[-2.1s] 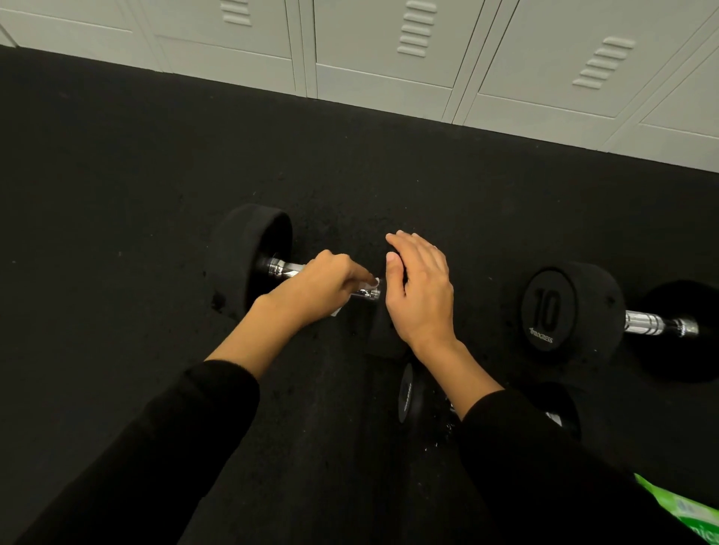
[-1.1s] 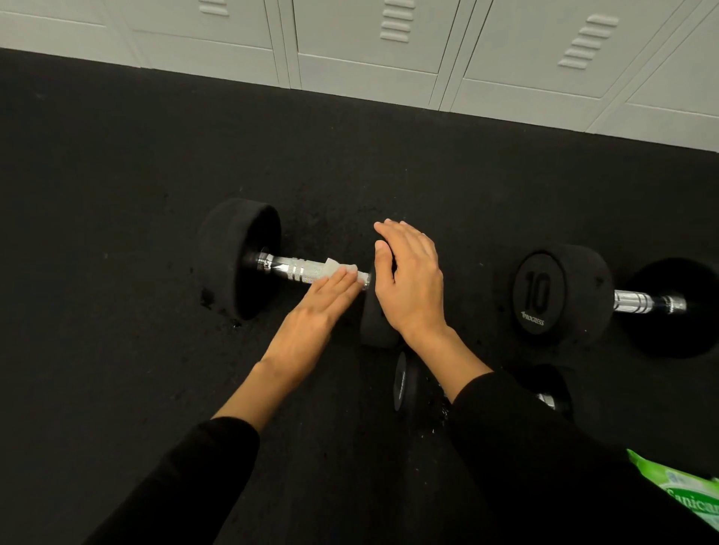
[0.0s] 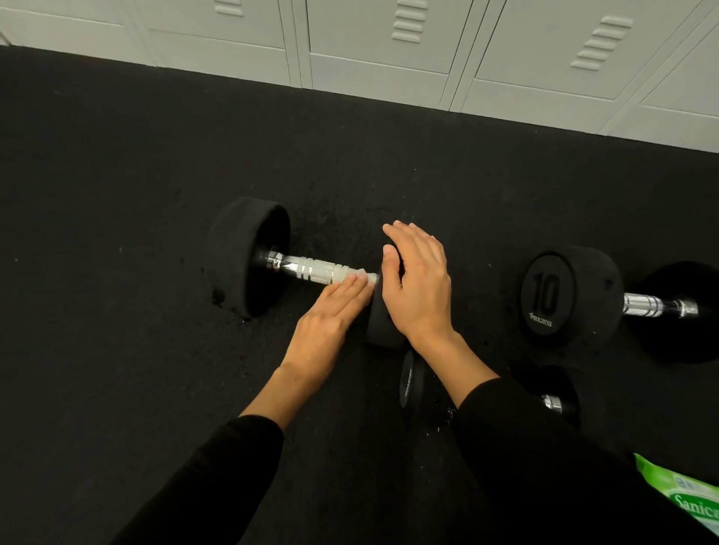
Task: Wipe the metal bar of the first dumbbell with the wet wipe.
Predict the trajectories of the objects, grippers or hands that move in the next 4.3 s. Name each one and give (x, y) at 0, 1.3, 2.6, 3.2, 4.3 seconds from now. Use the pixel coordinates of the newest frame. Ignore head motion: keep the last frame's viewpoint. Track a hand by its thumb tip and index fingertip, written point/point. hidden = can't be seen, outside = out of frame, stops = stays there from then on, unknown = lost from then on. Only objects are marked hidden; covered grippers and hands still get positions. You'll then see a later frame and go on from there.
white wet wipe: (353, 275) (352, 305) (372, 264) (368, 272) (362, 298)
left hand: (341, 314)/(365, 279) (355, 321)/(359, 290) (365, 287)/(376, 242) (360, 275)/(374, 239) (335, 311)/(370, 268)

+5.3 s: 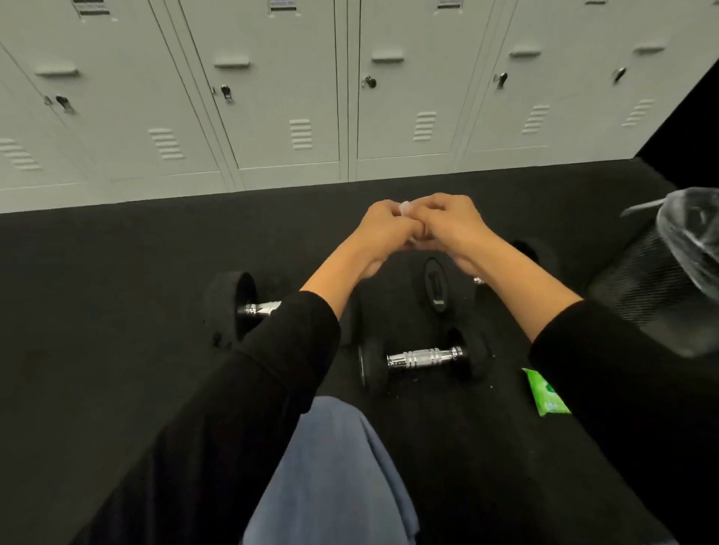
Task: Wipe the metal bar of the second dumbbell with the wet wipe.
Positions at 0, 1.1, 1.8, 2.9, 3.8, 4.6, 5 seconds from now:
white wet wipe: (406, 209) (427, 356) (412, 353) (409, 354) (416, 354) (418, 371) (428, 371)
left hand: (423, 237)/(424, 217) (382, 336)/(359, 334) (384, 335)/(366, 327) stops
right hand: (404, 210)/(405, 207) (431, 349)/(420, 352) (414, 345)/(404, 351) (415, 353)/(403, 353) (424, 351)/(410, 347) (415, 357)/(415, 366) (421, 364)/(415, 373)

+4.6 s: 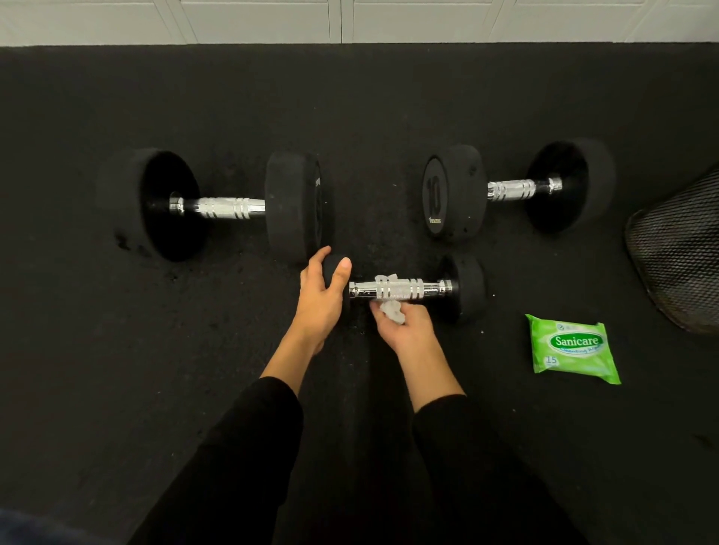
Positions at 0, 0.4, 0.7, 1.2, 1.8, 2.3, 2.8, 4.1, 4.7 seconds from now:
white wet wipe: (390, 303) (401, 306) (400, 310) (413, 275) (375, 282) (370, 279) (380, 282) (371, 285) (365, 283)
right hand: (388, 287)/(388, 297) (391, 297)/(385, 305) (400, 303)/(392, 302) (424, 271)/(414, 256) (384, 275)/(368, 279) (375, 271)/(361, 280) (389, 272)/(374, 282) (378, 278)/(363, 276) (372, 281)/(361, 272)

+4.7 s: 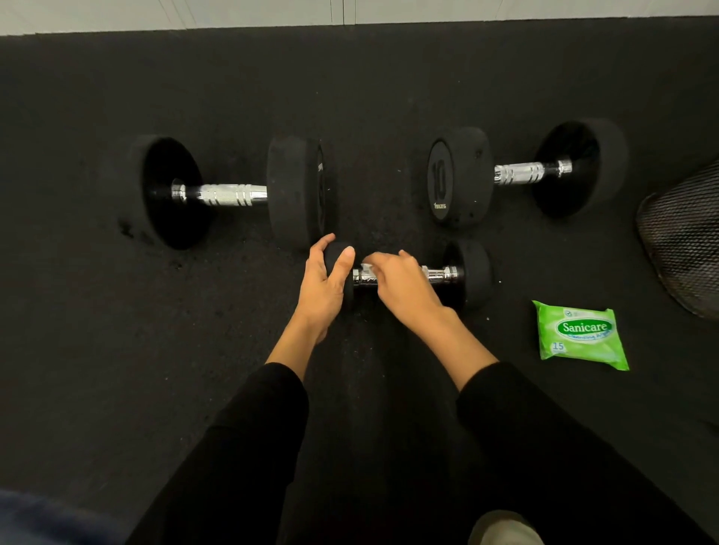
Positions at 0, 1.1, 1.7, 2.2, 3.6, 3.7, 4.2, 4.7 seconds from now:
white wet wipe: (368, 270) (359, 258) (366, 289) (373, 314) (385, 267) (390, 258) (358, 260) (360, 267)
right hand: (376, 267)/(365, 258) (361, 259)/(365, 262) (364, 282)/(359, 256) (382, 317)/(373, 309) (388, 273)/(386, 263) (399, 261)/(390, 241) (366, 268)/(362, 260) (369, 265)/(367, 267)

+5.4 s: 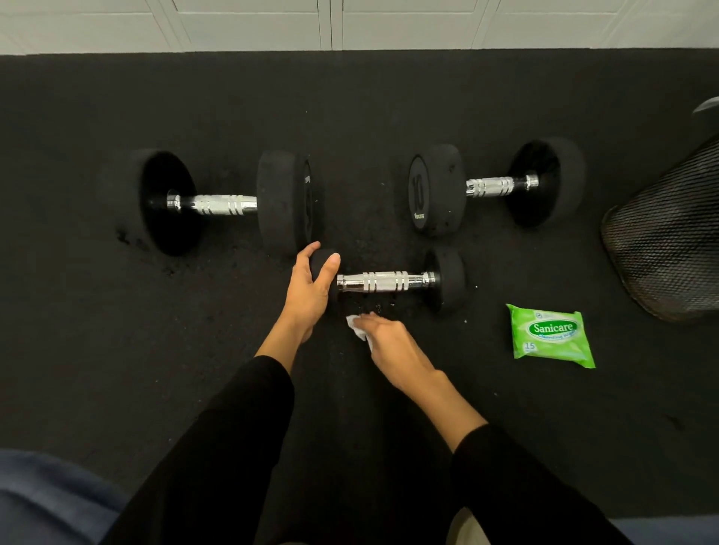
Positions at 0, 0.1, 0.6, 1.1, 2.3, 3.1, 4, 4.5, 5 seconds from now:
white wet wipe: (358, 328) (374, 334) (420, 268) (397, 247) (418, 270) (406, 272) (408, 283) stops
left hand: (337, 254)/(317, 239) (338, 254)/(317, 241) (425, 223)/(435, 245) (393, 247)/(395, 243) (418, 269)/(423, 271) (408, 268)/(414, 266) (406, 282)/(423, 266) (394, 286)/(422, 260) (417, 285)/(422, 254)
right hand: (373, 342)/(350, 316) (386, 327)/(363, 316) (422, 252)/(422, 211) (441, 255)/(436, 244) (449, 254)/(437, 241) (451, 251)/(438, 241) (452, 251)/(439, 241) (452, 246)/(438, 238) (452, 238)/(436, 234)

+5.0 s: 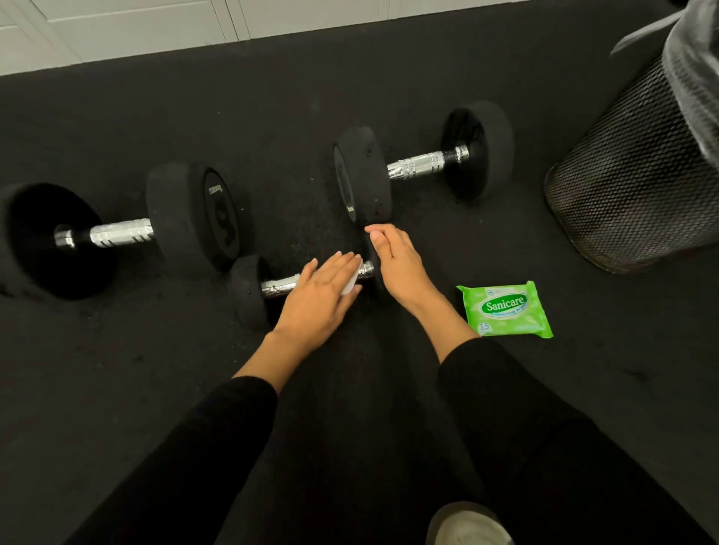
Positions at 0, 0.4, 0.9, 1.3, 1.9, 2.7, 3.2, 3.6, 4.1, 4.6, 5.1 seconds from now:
white wet wipe: (351, 282) (340, 282) (340, 287) (342, 286) (357, 285) (368, 317) (362, 290) (362, 296) (358, 284) (363, 296) (363, 294)
left hand: (354, 286)/(356, 251) (343, 272)/(349, 251) (349, 272)/(351, 252) (352, 283)/(352, 251) (351, 280)/(363, 249) (355, 316)/(368, 273) (364, 292)/(368, 282) (374, 314)/(364, 295) (349, 286)/(360, 274) (366, 295)/(365, 283) (363, 292)/(356, 276)

